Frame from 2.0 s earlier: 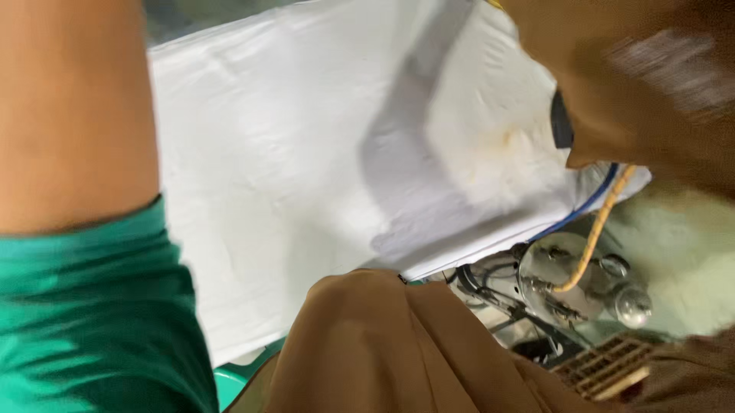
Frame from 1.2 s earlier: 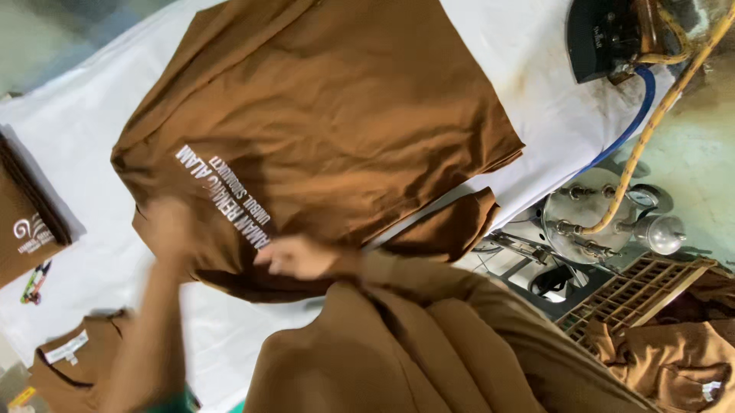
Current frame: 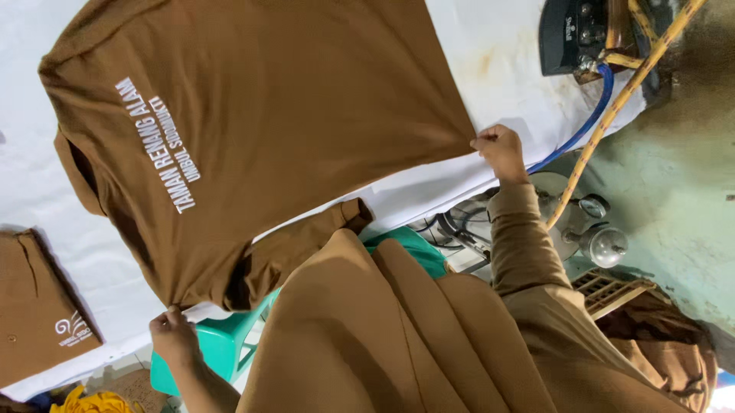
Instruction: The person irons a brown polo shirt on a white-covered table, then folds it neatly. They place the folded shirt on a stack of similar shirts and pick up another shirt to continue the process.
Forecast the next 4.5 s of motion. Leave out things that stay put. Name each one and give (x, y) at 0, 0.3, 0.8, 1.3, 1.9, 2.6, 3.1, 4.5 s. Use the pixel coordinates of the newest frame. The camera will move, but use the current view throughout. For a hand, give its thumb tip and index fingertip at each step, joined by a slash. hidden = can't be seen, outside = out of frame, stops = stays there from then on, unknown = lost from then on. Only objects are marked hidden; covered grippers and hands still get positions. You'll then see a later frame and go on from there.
brown long-sleeved polo shirt: (270, 115) (270, 119) (255, 109) (270, 102) (267, 92) (244, 96) (245, 99) (253, 103)
left hand: (170, 306)/(176, 313) (219, 283)/(208, 290) (202, 317)/(202, 309) (224, 367)/(218, 376) (63, 159)/(88, 170) (71, 198)/(77, 193) (94, 202)/(50, 194) (78, 52)/(62, 66)
right hand: (471, 141)/(476, 139) (453, 139)/(466, 132) (433, 115)/(439, 89) (406, 116)/(422, 81) (404, 119)/(418, 84) (405, 118)/(419, 85) (403, 117)/(416, 85) outside

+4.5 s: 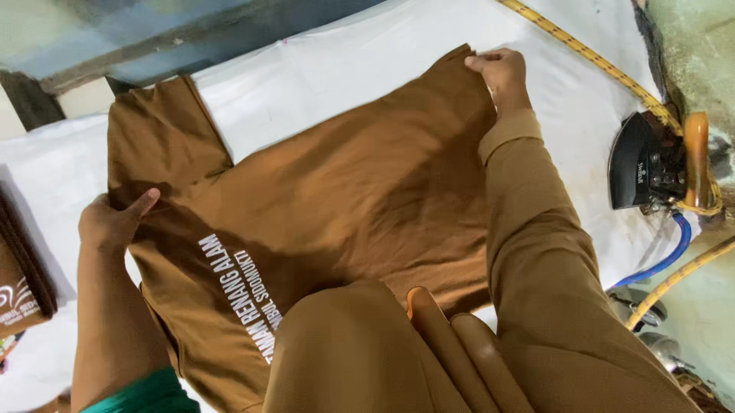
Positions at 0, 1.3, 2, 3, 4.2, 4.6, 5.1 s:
brown long-sleeved polo shirt: (333, 235) (337, 212) (333, 219) (351, 246) (339, 228) (340, 259) (335, 236)
black steam iron with wooden handle: hidden hidden hidden hidden (635, 181) (614, 200) (424, 176)
left hand: (156, 194)/(133, 202) (234, 148)/(233, 141) (280, 246)/(250, 224) (349, 361)/(332, 352) outside (275, 375)/(227, 371) (258, 241)/(214, 220)
right hand: (466, 62)/(477, 59) (420, 99)/(425, 73) (435, 145)/(444, 105) (522, 239)/(528, 218) (655, 153)/(664, 158) (605, 170)/(610, 169) (444, 162)/(443, 144)

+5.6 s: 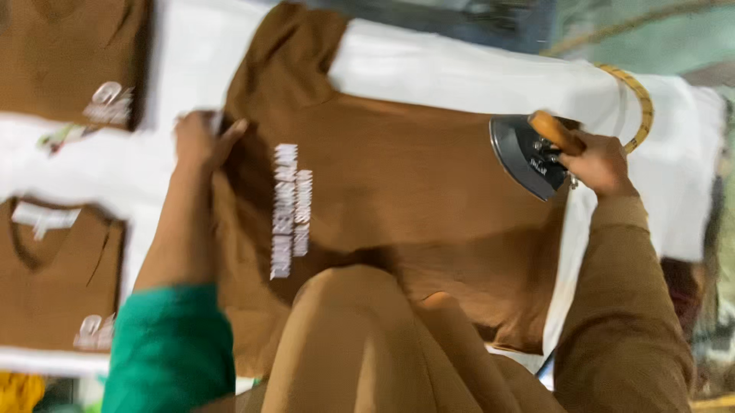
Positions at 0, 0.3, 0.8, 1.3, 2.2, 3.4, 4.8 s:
brown long-sleeved polo shirt: (385, 218) (390, 218) (389, 206) (380, 215) (375, 226) (364, 217) (387, 226)
black steam iron with wooden handle: (534, 153) (377, 147) (253, 135) (552, 256) (280, 199) (356, 268) (558, 299)
left hand: (249, 126)/(215, 124) (240, 125)/(221, 121) (203, 191)/(199, 202) (194, 224)/(194, 227) (202, 232)/(195, 230) (216, 278)/(206, 279) (367, 321)/(372, 309)
right hand: (558, 156)/(562, 136) (400, 140)/(395, 134) (271, 127)/(261, 120) (566, 268)/(576, 260) (298, 196)/(296, 185) (376, 274)/(376, 258) (579, 316)/(579, 299)

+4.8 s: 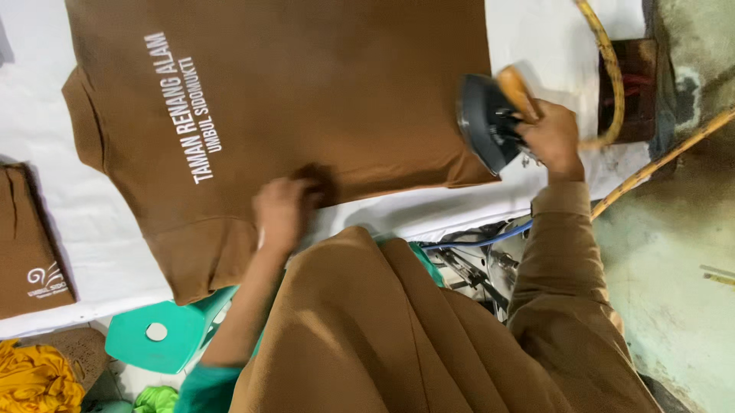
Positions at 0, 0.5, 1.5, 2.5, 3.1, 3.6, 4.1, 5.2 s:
brown long-sleeved polo shirt: (287, 86) (291, 88) (316, 103) (299, 85) (309, 88) (307, 84) (289, 96) (236, 58)
black steam iron with wooden handle: (496, 117) (451, 172) (194, 228) (562, 118) (563, 119) (546, 119) stops
left hand: (305, 194)/(306, 181) (322, 203)/(317, 194) (206, 276)/(201, 283) (192, 288)/(193, 300) (197, 288)/(198, 299) (227, 288)/(226, 283) (63, 304)/(104, 291) (139, 195)/(87, 178)
right hand: (519, 124)/(516, 108) (476, 179)/(456, 166) (217, 214)/(209, 211) (579, 94)/(650, 92) (597, 98)/(604, 94) (566, 112)/(564, 120) (503, 146)/(508, 161) (157, 106)/(172, 85)

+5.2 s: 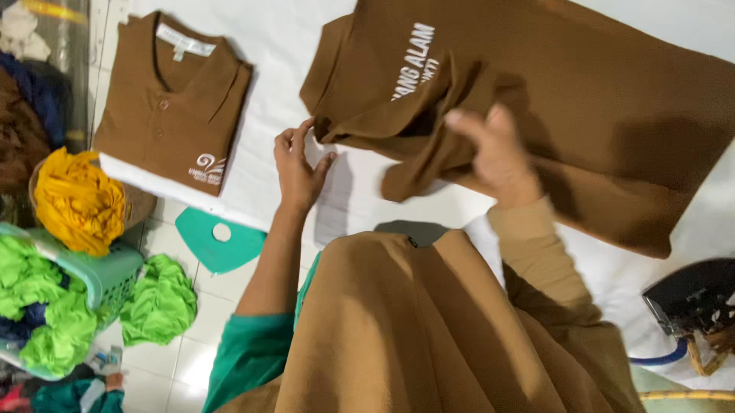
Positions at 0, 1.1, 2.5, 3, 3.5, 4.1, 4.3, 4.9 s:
brown long-sleeved polo shirt: (523, 115) (535, 104) (521, 109) (507, 102) (510, 111) (519, 109) stops
left hand: (337, 153)/(318, 120) (393, 137)/(407, 126) (410, 137)/(385, 78) (424, 151)/(412, 105) (334, 106)/(326, 81) (325, 115)/(323, 102) (392, 110)/(388, 79) (428, 145)/(411, 94)
right hand: (436, 114)/(449, 99) (517, 157)/(518, 147) (558, 164)/(580, 166) outside outside (604, 211)/(611, 206) (591, 197)/(601, 198) (609, 201)/(625, 194)

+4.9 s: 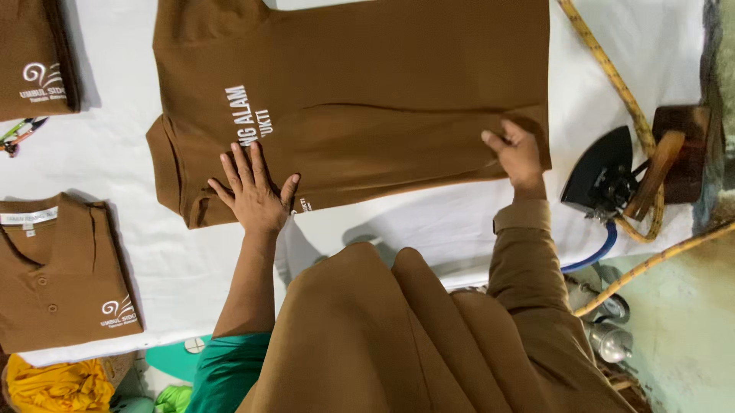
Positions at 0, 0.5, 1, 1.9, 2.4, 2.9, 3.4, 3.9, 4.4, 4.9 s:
brown long-sleeved polo shirt: (356, 103) (347, 109) (345, 111) (352, 110) (348, 112) (353, 103) (348, 130) (338, 125) (329, 130) (344, 132)
left hand: (297, 177)/(254, 144) (299, 177)/(251, 144) (296, 176)/(252, 145) (292, 183)/(265, 148) (166, 141)/(151, 121) (172, 102)/(160, 79) (162, 105)/(161, 99) (175, 105)/(171, 96) (161, 97)/(167, 94) (177, 100)/(184, 84)
right hand: (481, 135)/(492, 122) (306, 92)/(314, 92) (297, 95)/(297, 73) (441, 145)/(462, 112) (463, 101)/(467, 79) (471, 20)/outside (480, 111)/(477, 108) outside (299, 156)/(292, 150) (282, 159)/(281, 160)

